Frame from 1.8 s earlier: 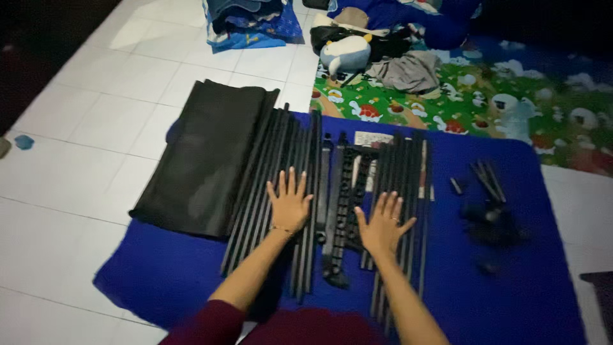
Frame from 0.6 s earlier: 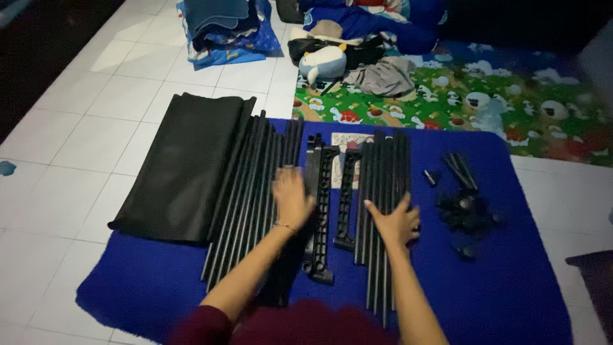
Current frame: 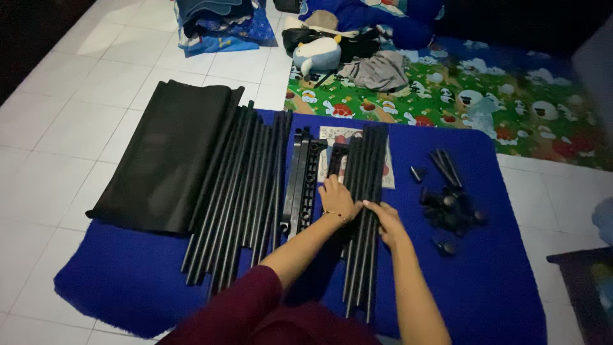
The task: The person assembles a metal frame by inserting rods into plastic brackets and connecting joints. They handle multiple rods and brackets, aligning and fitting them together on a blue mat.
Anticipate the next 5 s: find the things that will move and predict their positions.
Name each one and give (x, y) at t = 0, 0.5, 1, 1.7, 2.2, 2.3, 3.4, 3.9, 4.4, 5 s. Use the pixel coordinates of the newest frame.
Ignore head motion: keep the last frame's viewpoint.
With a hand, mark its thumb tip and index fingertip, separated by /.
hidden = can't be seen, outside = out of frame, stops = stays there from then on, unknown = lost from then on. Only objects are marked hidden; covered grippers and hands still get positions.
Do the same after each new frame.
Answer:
small bundle of black rods: (364, 213) (349, 183) (235, 183) (233, 200) hidden hidden hidden hidden hidden hidden
large pile of black rods: (239, 192) (239, 192) (239, 192) (229, 205) (211, 196) (209, 197) (217, 192) (225, 200) stops
black plastic bracket: (309, 196) (309, 196) (309, 196) (309, 196) (309, 196) (309, 196) (301, 204) (316, 209) stops
black plastic bracket: (295, 182) (295, 182) (295, 182) (295, 182) (295, 182) (295, 182) (280, 186) (280, 196) (247, 181) (203, 174)
black plastic bracket: (335, 177) (335, 177) (335, 177) (335, 177) (335, 177) (335, 177) (325, 188) (331, 188) (348, 181) (244, 189)
left hand: (362, 202)/(340, 189) (337, 179)/(329, 186) (239, 169)/(215, 161) (216, 186)/(190, 175) (206, 194)/(191, 177) (207, 195)/(190, 178) (294, 209)/(287, 187) (279, 213)/(269, 197) (231, 195)/(246, 198) (205, 207)/(225, 192)
right hand: (365, 203)/(366, 206) (339, 194)/(341, 187) (228, 176)/(227, 173) (239, 189)/(273, 166) (207, 191)/(247, 162) (206, 190)/(245, 163) (297, 207)/(316, 185) (317, 195)/(325, 185) (340, 190)/(357, 173) (256, 189)/(256, 179)

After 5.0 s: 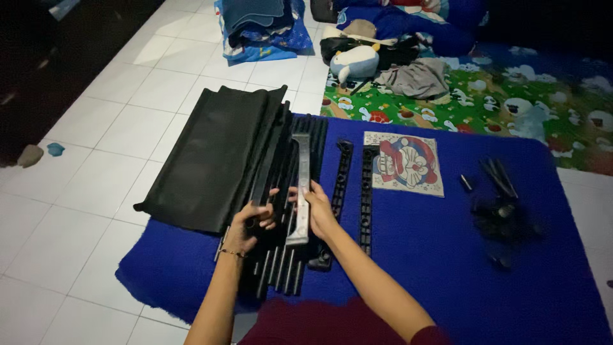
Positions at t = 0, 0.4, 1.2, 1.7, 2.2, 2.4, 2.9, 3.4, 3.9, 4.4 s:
black plastic bracket: (338, 196) (338, 196) (338, 196) (338, 196) (338, 196) (335, 196) (343, 189) (346, 198) (368, 205) (338, 192)
black plastic bracket: (366, 208) (366, 208) (366, 208) (365, 212) (396, 221) (397, 223) (433, 219) (413, 220) (393, 214) (427, 220)
black plastic bracket: (267, 172) (272, 187) (253, 156) (221, 170) (238, 169) stops
black plastic bracket: (302, 189) (293, 190) (262, 160) (214, 172) (226, 173) stops
left hand: (261, 205)/(278, 191) (274, 213)/(261, 187) (261, 201)/(241, 172) (224, 195)/(203, 175) (322, 220)/(313, 196) (327, 228)/(316, 198) (341, 208)/(335, 206) (345, 212)/(341, 215) (386, 217)/(380, 214) (338, 207)/(325, 179)
right hand: (305, 191)/(303, 181) (291, 205)/(303, 186) (290, 200)/(292, 181) (351, 209)/(370, 187) (378, 217)/(392, 213) (378, 218)/(389, 217) (410, 209)/(406, 211) (403, 209)/(396, 214) (392, 202)/(379, 208) (415, 209)/(414, 213)

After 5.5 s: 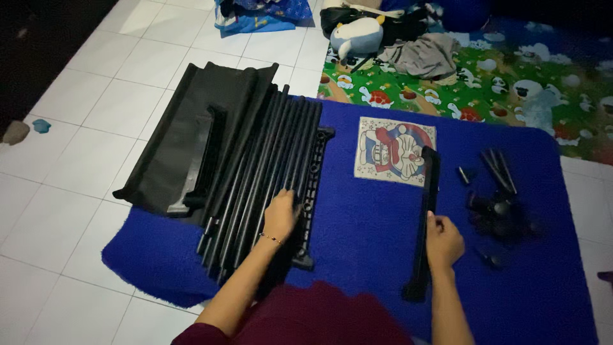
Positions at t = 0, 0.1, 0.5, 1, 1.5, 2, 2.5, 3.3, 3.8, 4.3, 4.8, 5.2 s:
black plastic bracket: (425, 224) (424, 224) (427, 223) (435, 220) (451, 205) (476, 186) (473, 186) (443, 201) (442, 204) (439, 208) stops
black metal rod: (296, 187) (297, 187) (292, 169) (307, 209) (332, 218) (315, 217) (281, 191) hidden hidden hidden hidden hidden
left hand: (299, 206)/(292, 197) (293, 203)/(294, 199) (293, 182)/(282, 179) (292, 221)/(289, 207) (283, 227)/(278, 212) (287, 223)/(281, 209) (281, 202)/(278, 188) (271, 197)/(263, 182) (268, 195)/(255, 182) (249, 169)/(259, 173) (259, 175)/(252, 168) (267, 190)/(258, 173)
right hand: (429, 213)/(434, 221) (427, 214)/(434, 221) (415, 220)/(436, 219) (423, 224)/(430, 218) (467, 216)/(460, 200) (475, 212)/(470, 207) (464, 220)/(466, 210) (437, 228)/(439, 222) (435, 228)/(437, 221) (434, 230)/(435, 225) stops

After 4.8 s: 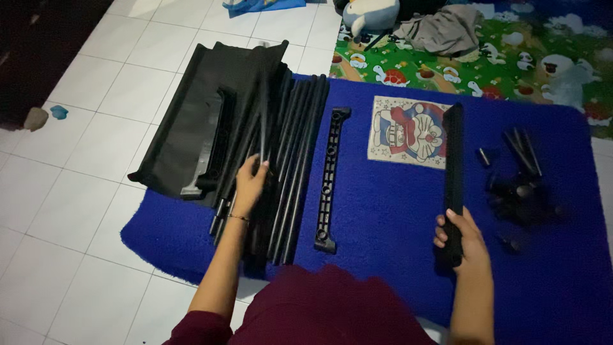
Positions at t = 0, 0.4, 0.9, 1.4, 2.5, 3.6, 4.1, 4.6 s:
black plastic bracket: (453, 187) (453, 191) (442, 191) (443, 193) (441, 195) (443, 190) (443, 191) (443, 185)
black metal rod: hidden hidden hidden hidden (292, 175) (314, 179) stops
black metal rod: hidden hidden hidden hidden hidden hidden (259, 181) (299, 136)
left hand: (268, 160)/(262, 153) (278, 175)/(267, 158) (309, 196)/(302, 174) (309, 201)/(296, 185) (293, 189)/(283, 181) (264, 218)/(249, 198) (266, 196)/(258, 197) (278, 194)/(281, 190)
right hand: (449, 213)/(449, 207) (448, 217)/(448, 209) (441, 218)/(438, 216) (444, 221)/(434, 204) (443, 222)/(432, 205) (444, 221)/(434, 202) (444, 222)/(434, 204) (447, 213)/(436, 198)

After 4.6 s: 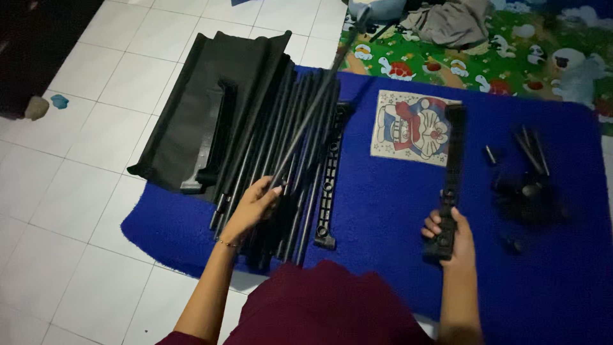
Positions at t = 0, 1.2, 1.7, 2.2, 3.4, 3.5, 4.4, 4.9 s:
black plastic bracket: (450, 182) (443, 179) (442, 178) (444, 176) (473, 142) (471, 141) (389, 36) outside
black metal rod: (303, 129) (312, 156) stops
black metal rod: hidden (245, 140) (249, 142) (328, 174) (356, 211) (357, 209) (316, 162) (268, 124)
left hand: (280, 190)/(283, 185) (229, 198)/(220, 195) (236, 183)/(240, 202) (257, 207)/(264, 195) (288, 213)/(291, 202) (295, 208)/(300, 195) (200, 178)/(217, 172) (224, 196)/(227, 194)
right hand: (454, 211)/(442, 195) (442, 209)/(440, 209) (441, 209)/(438, 207) (446, 200)/(440, 200) (461, 188)/(460, 170) (458, 185)/(458, 169) (388, 100)/(393, 74) (268, 31)/(269, 11)

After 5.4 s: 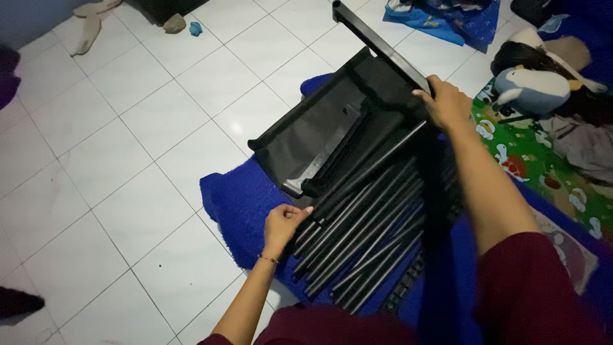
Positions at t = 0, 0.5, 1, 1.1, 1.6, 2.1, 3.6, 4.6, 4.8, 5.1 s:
black plastic bracket: (385, 50) (389, 62) (398, 58) (396, 59) (400, 76) (407, 57) outside outside outside outside
black metal rod: (372, 168) (381, 178) (383, 171) (380, 172) (376, 179) (386, 161) (394, 240) hidden hidden hidden
black metal rod: hidden hidden hidden hidden hidden hidden hidden (390, 222) (394, 212) (427, 244)
left hand: (308, 212)/(297, 216) (312, 214)/(308, 205) (320, 218)/(321, 210) (325, 221)/(321, 211) (325, 221)/(320, 211) (325, 223)/(319, 212) (413, 261)/(422, 285) (413, 215)/(415, 205) (422, 203)/(424, 192) (464, 265)/(464, 246)
right hand: (412, 92)/(429, 85) (419, 101)/(436, 96) (424, 99)/(440, 95) (421, 100)/(437, 90) (422, 113)/(437, 113) (438, 95)/(444, 89) outside outside outside outside

